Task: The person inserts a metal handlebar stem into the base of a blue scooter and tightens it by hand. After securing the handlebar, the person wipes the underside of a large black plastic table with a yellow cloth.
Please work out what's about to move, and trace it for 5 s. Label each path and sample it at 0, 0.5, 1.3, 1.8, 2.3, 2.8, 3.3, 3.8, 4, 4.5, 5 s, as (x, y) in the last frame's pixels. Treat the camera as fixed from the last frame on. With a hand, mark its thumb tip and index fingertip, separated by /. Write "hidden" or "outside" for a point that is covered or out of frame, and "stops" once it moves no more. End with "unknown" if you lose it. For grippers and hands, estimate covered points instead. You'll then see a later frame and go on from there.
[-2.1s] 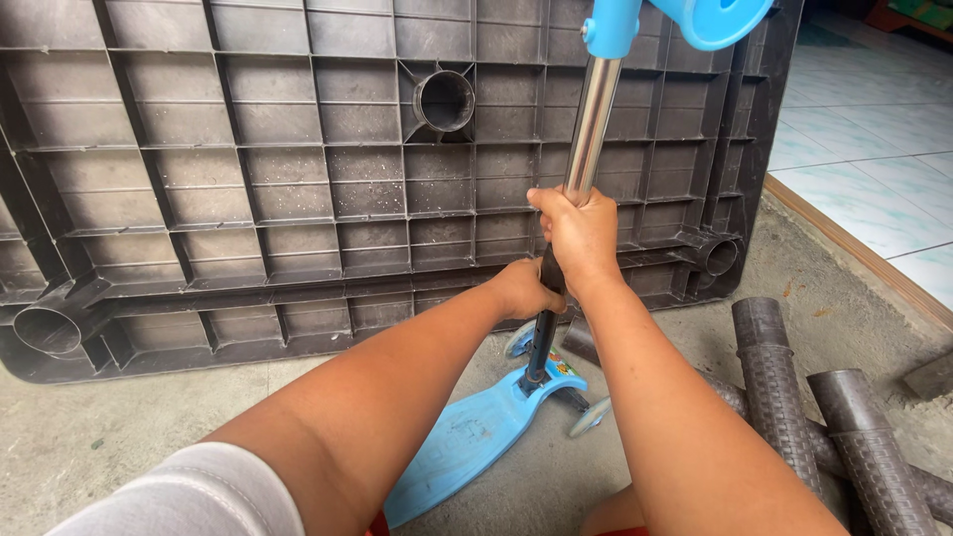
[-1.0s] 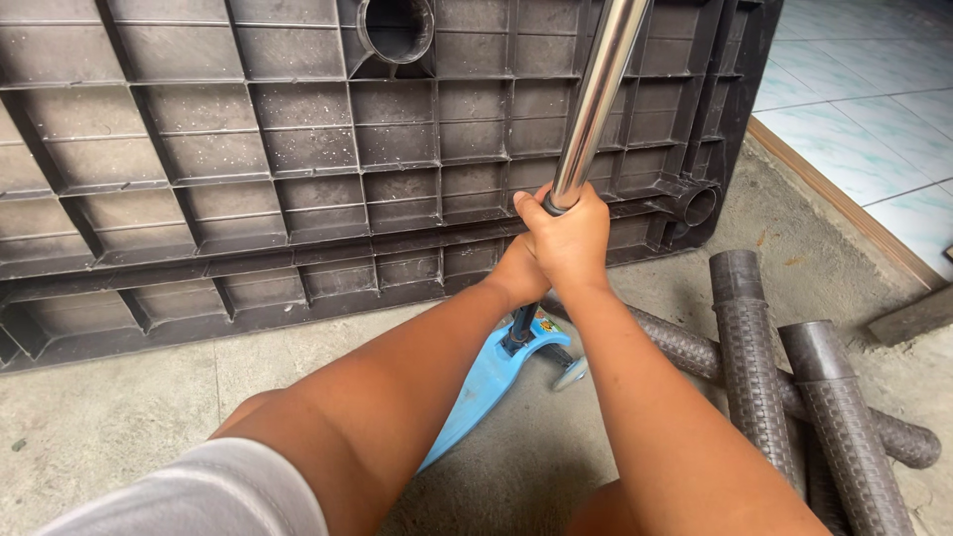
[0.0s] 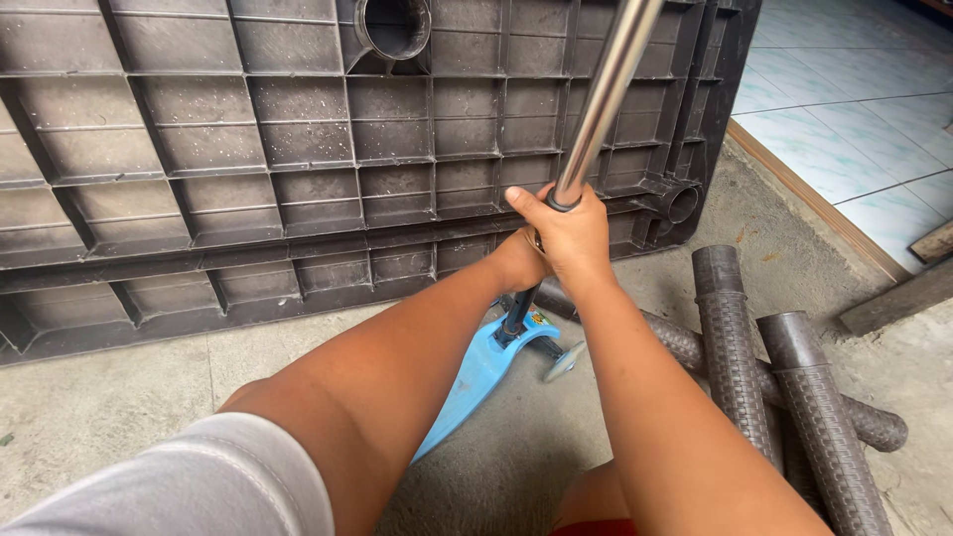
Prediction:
blue kick scooter: (518, 313) (528, 285) (532, 291) (532, 286) (533, 286) (526, 291) (530, 283) (532, 288) (531, 289) (530, 294) (528, 297)
left hand: (574, 262)/(575, 252) (549, 87)/(588, 112) (660, 110)/(629, 143) (647, 102)/(620, 137) (598, 129)/(601, 116) (622, 144)/(614, 149) (616, 135)/(603, 145) (615, 127)/(603, 142) (611, 129)/(603, 140) (613, 132)/(602, 143) (611, 135)/(598, 147)
right hand: (514, 195)/(538, 201) (524, 209)/(535, 206) (539, 172)/(547, 182) (545, 180)/(545, 183) (535, 184)/(542, 181) (542, 181)/(545, 179) (546, 179)/(547, 185) (543, 175)/(550, 175) stops

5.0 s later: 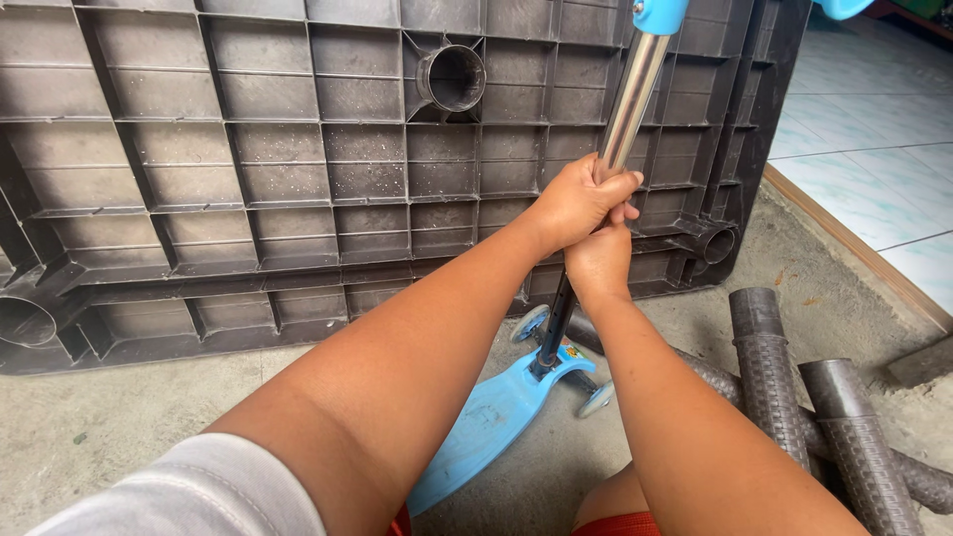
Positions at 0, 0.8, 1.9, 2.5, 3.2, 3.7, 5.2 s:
blue kick scooter: (557, 325) (558, 321) (555, 323) (555, 318) (553, 322) (556, 325) outside
left hand: (640, 175)/(627, 185) (640, 177)/(627, 187) (649, 186)/(627, 197) (645, 188)/(630, 195) (637, 169)/(621, 193) (639, 172)/(618, 192) (497, 52)/(474, 87)
right hand: (567, 212)/(576, 208) (565, 211)/(572, 211) (568, 292)/(567, 258) (554, 242)/(563, 224) (565, 222)/(581, 221) (562, 220)/(578, 216) outside

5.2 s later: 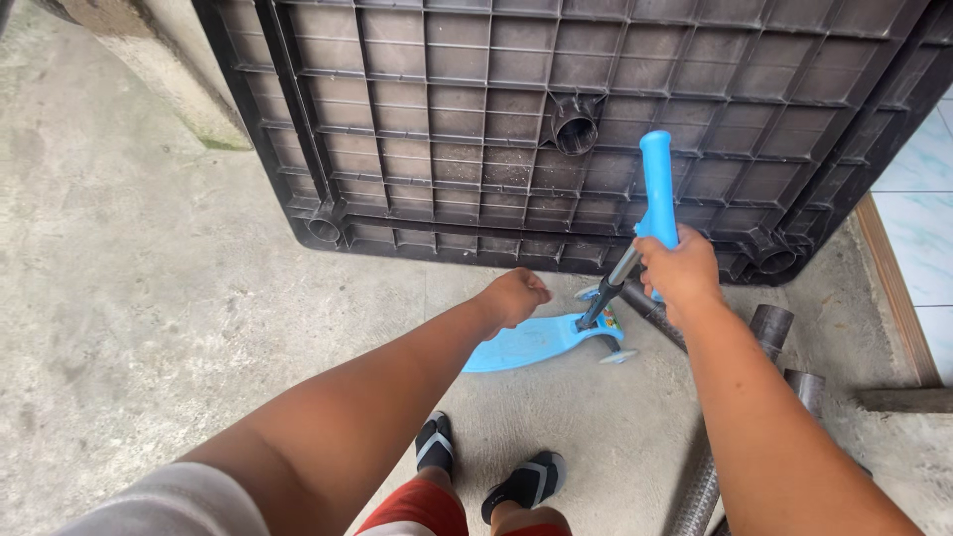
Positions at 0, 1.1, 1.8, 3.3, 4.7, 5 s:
blue kick scooter: (599, 304) (760, 258) outside outside outside outside
left hand: (550, 296)/(542, 296) (682, 215)/(673, 218) (916, 133)/(896, 146) outside outside outside
right hand: (636, 243)/(645, 243) (776, 19)/(781, 36) outside outside outside outside

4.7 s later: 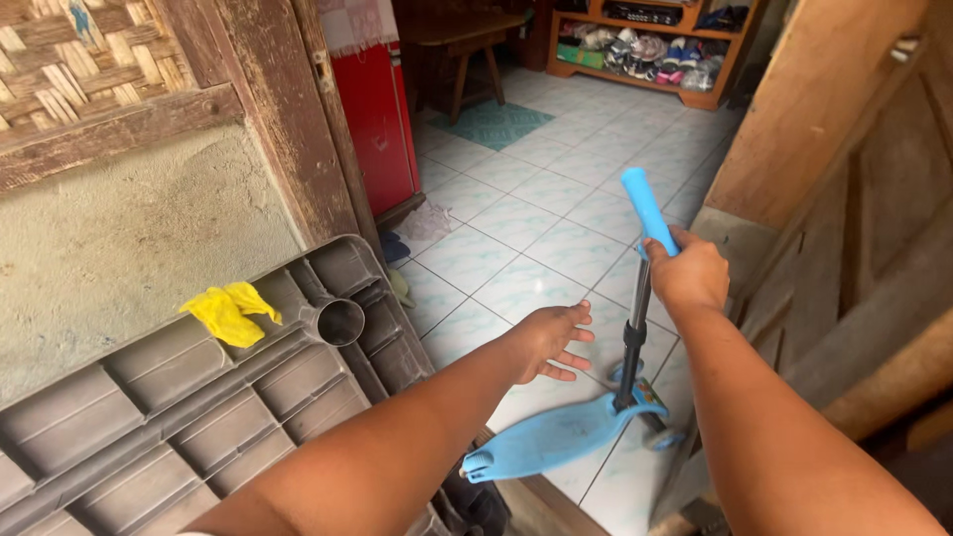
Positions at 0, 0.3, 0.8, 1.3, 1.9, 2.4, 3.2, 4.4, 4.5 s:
blue kick scooter: (630, 365) (629, 350) (646, 312) (634, 332) hidden hidden hidden hidden hidden
yellow cloth: (229, 313) (229, 313) (229, 313) (229, 313) (229, 313) (161, 302) outside outside outside
left hand: (586, 300)/(589, 321) (607, 262)/(613, 287) (629, 246)/(638, 269) (581, 261)/(593, 282) (251, 344)/(267, 350) (28, 460)/(60, 458) outside unknown
right hand: (647, 240)/(668, 229) (642, 228)/(658, 218) (743, 211)/(735, 198) (604, 239)/(616, 206) (244, 328)/(254, 309) (104, 340)/(124, 315) outside outside outside

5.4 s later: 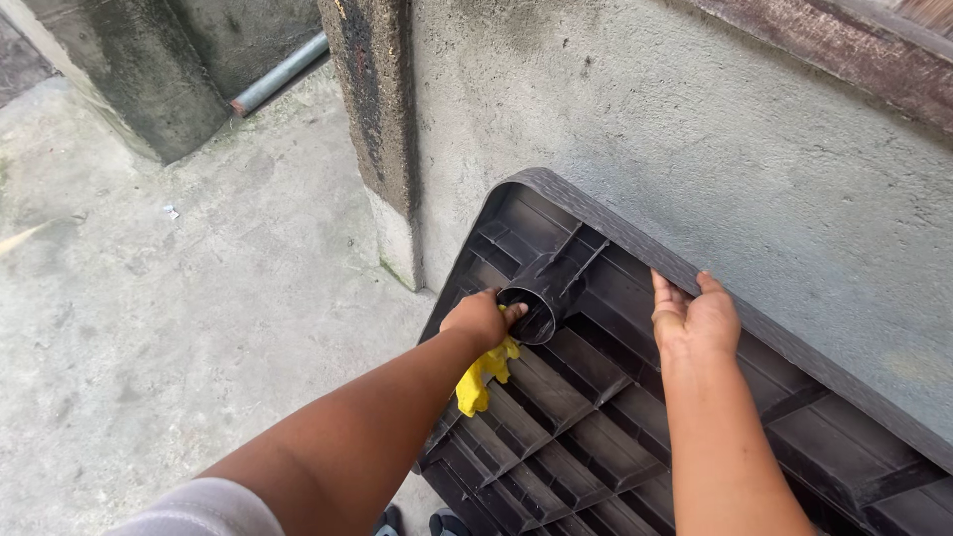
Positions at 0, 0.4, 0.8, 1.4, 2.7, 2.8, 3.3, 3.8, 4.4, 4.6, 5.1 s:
black plastic tabletop: (633, 424) (605, 407) (551, 392) (478, 331) (459, 334) (459, 334) (453, 332) (456, 346) (474, 331) (474, 316) (453, 297)
yellow cloth: (482, 372) (445, 348) (367, 326) (317, 270) (391, 226) (405, 233) (571, 289) (564, 293) (541, 273) (480, 210) (450, 181)
left hand: (521, 308)/(495, 297) (464, 268)/(452, 281) (392, 239)/(381, 249) (332, 195)/(336, 193) (409, 186)/(412, 204) (423, 207)/(424, 212) (407, 209)/(406, 169) (397, 209)/(396, 195) (400, 211)/(400, 191) stops
right hand: (709, 277)/(698, 267) (687, 249)/(681, 233) (576, 210)/(579, 194) (476, 151)/(478, 144) (434, 221)/(403, 201) (444, 225)/(433, 207) (532, 259)/(568, 270) (541, 288)/(557, 302) (505, 255)/(520, 271) (456, 218)/(484, 216) (452, 183)/(462, 188)

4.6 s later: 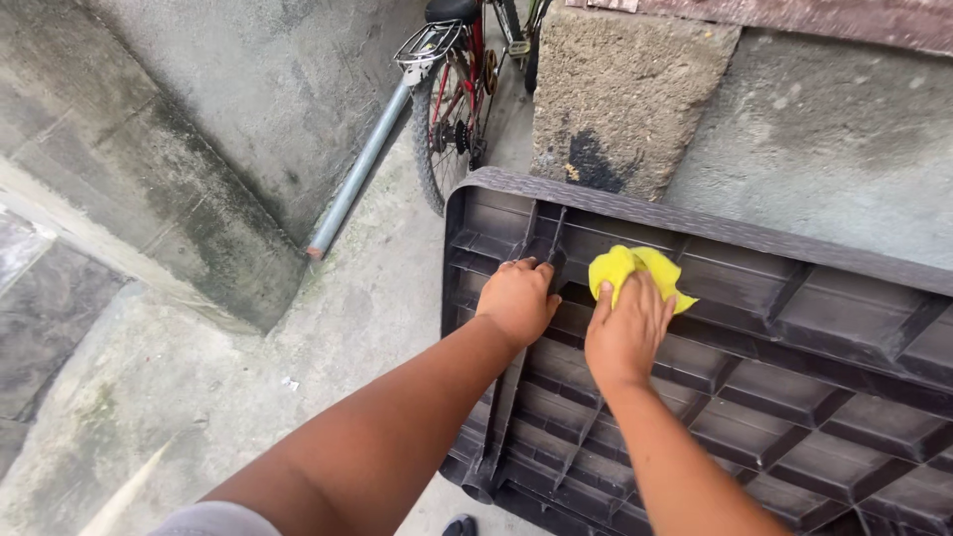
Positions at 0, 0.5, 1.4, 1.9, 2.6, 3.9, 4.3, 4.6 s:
black plastic tabletop: (700, 387) (668, 375) (645, 376) (646, 385) (667, 383) (690, 399) (687, 394) (703, 386)
yellow cloth: (634, 274) (576, 253) (615, 266) (619, 273) (546, 303) (516, 242) (522, 230) (493, 221)
left hand: (556, 303)/(544, 282) (554, 305)/(548, 284) (527, 303)/(541, 282) (517, 308)/(539, 285) (508, 285)/(516, 262) (532, 247)/(515, 235) (502, 206)/(504, 199) (481, 213)/(473, 213)
right hand: (609, 290)/(633, 275) (579, 254)/(582, 252) (611, 299)/(597, 268) (606, 295)/(626, 245) (541, 303)/(555, 290) (531, 262)/(543, 260) (531, 263)/(534, 264) (535, 274)/(536, 277)

